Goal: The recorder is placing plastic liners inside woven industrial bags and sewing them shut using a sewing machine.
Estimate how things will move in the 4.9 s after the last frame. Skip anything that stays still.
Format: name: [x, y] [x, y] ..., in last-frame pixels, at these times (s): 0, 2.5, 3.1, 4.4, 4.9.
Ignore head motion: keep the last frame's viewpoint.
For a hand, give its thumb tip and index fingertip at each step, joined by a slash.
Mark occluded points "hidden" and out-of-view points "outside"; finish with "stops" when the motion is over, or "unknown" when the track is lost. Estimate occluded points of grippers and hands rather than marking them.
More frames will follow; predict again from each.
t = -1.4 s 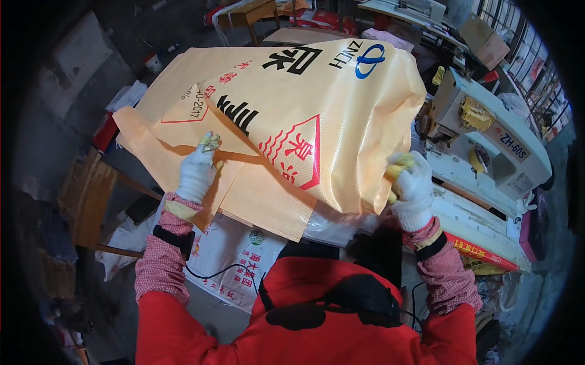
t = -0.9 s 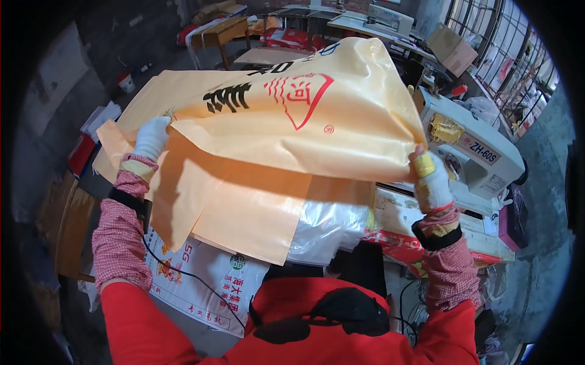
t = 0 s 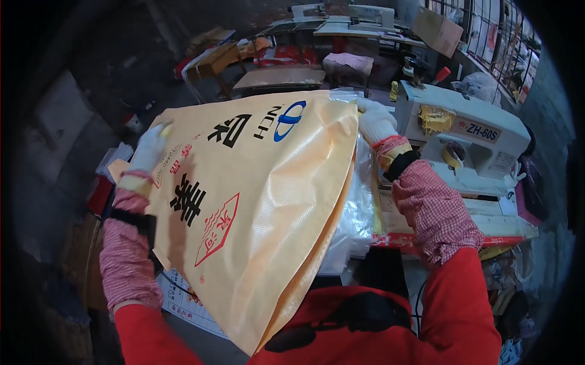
yellow woven bag with plastic liner: [245, 187] [247, 248] [223, 240] [217, 298] [232, 292]
left hand: [165, 133]/[168, 122] [215, 343]/[217, 335] [169, 285]/[168, 282] [236, 361]/outside [252, 353]/[252, 354]
right hand: [352, 115]/[352, 101] [381, 224]/[375, 209] [376, 212]/[367, 198] [247, 254]/[248, 252] [272, 247]/[276, 246]

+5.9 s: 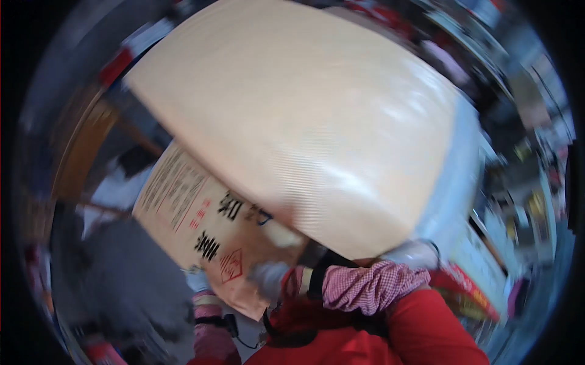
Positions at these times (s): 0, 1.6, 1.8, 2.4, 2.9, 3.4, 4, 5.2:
yellow woven bag with plastic liner: [215, 228] [269, 264] stops
yellow woven bag with plastic liner: [302, 123] [324, 114] [323, 116] [312, 114] [293, 105] [315, 65] [357, 185] [369, 161]
left hand: [185, 267]/[186, 264] [461, 61]/[460, 58] [466, 74]/[462, 69] [467, 34]/[461, 32] outside/[449, 1] [494, 8]/[485, 2] [490, 163]/[494, 165] [499, 170]/[498, 168]
right hand: [259, 290]/[254, 283] [475, 122]/[478, 125] [459, 112]/[460, 117] [439, 103]/[436, 101] [461, 107]/[464, 105] [492, 178]/[489, 165] [464, 301]/[463, 292] [488, 220]/[483, 213]

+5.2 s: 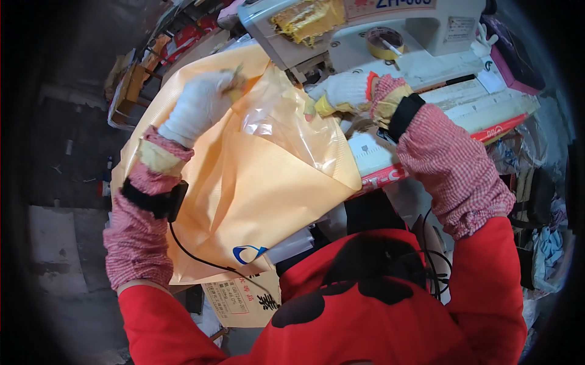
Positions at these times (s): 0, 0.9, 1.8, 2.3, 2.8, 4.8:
yellow woven bag with plastic liner: [251, 178] [238, 189] [261, 181] [261, 199] [240, 80] [232, 141]
left hand: [242, 102]/[245, 95] [296, 168]/[287, 159] [340, 362]/[334, 354] [338, 354]/[329, 341] [313, 242]/[304, 224] [283, 189]/[289, 179]
right hand: [316, 118]/[311, 115] [310, 121]/[307, 117] [303, 202]/[310, 207] [312, 134]/[313, 125] [293, 129]/[296, 133] [339, 179]/[334, 160]

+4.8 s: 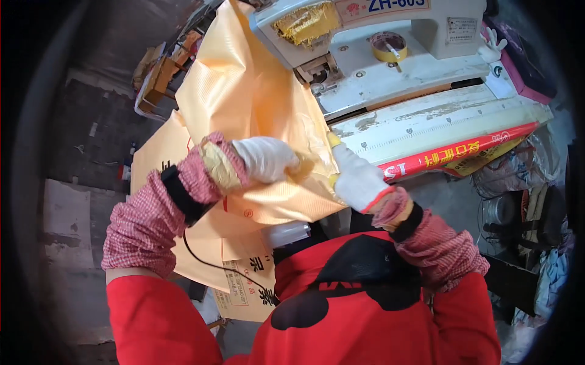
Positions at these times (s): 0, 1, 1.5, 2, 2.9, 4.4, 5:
yellow woven bag with plastic liner: [242, 128] [227, 103] [200, 123] [145, 133] [222, 202] [220, 252] [249, 283]
left hand: [283, 175]/[291, 168] [283, 138]/[284, 134] [172, 197]/[153, 173] [85, 173]/[84, 172] [154, 275]/[160, 268] [270, 330]/[269, 329] [292, 336]/[290, 340]
right hand: [338, 172]/[336, 154] [311, 136]/[319, 136] [272, 113]/[268, 109] outside [260, 246]/[255, 243] [266, 215]/[258, 210] [290, 230]/[286, 224]

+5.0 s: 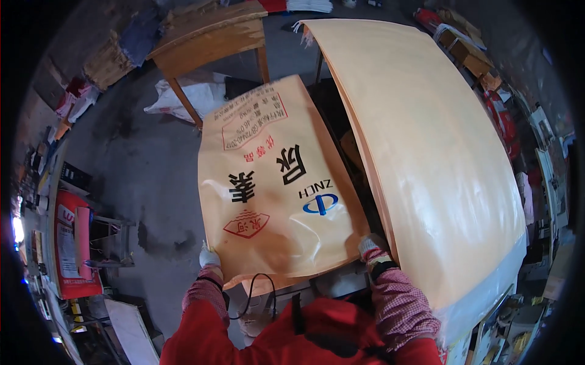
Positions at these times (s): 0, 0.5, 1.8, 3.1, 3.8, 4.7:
yellow woven bag with plastic liner: [274, 182] [291, 195] [309, 229] stops
yellow woven bag with plastic liner: [425, 155] [425, 155] [424, 143] [428, 156] [435, 112] [414, 246]
left hand: [211, 245]/[202, 240] [237, 251]/[233, 248] [507, 227]/[508, 224] [565, 143]/[567, 148] unknown
right hand: [362, 255]/[368, 248] [370, 240]/[371, 242] [508, 279]/[505, 272] [506, 228]/[505, 226] [523, 230]/[521, 227] outside

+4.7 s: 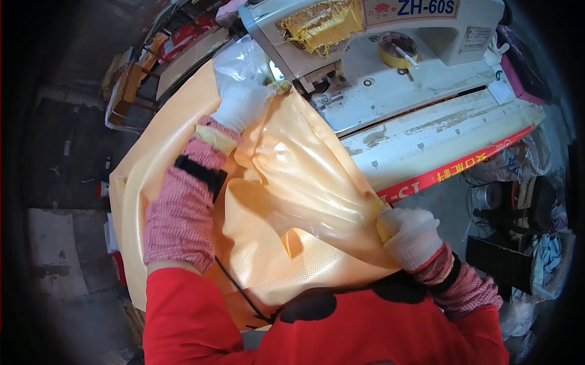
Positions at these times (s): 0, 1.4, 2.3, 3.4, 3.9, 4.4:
yellow woven bag with plastic liner: [261, 205] [248, 212] [264, 184] [226, 209] [248, 202] [254, 155]
left hand: [275, 90]/[277, 88] [194, 123]/[189, 126] [303, 269]/[284, 242] [282, 235]/[264, 211] outside [353, 314]/[352, 301]
right hand: [387, 227]/[383, 211] [319, 125]/[315, 118] [313, 128]/[314, 124] [265, 169]/[265, 163] [302, 158]/[305, 159] [291, 153]/[293, 155]

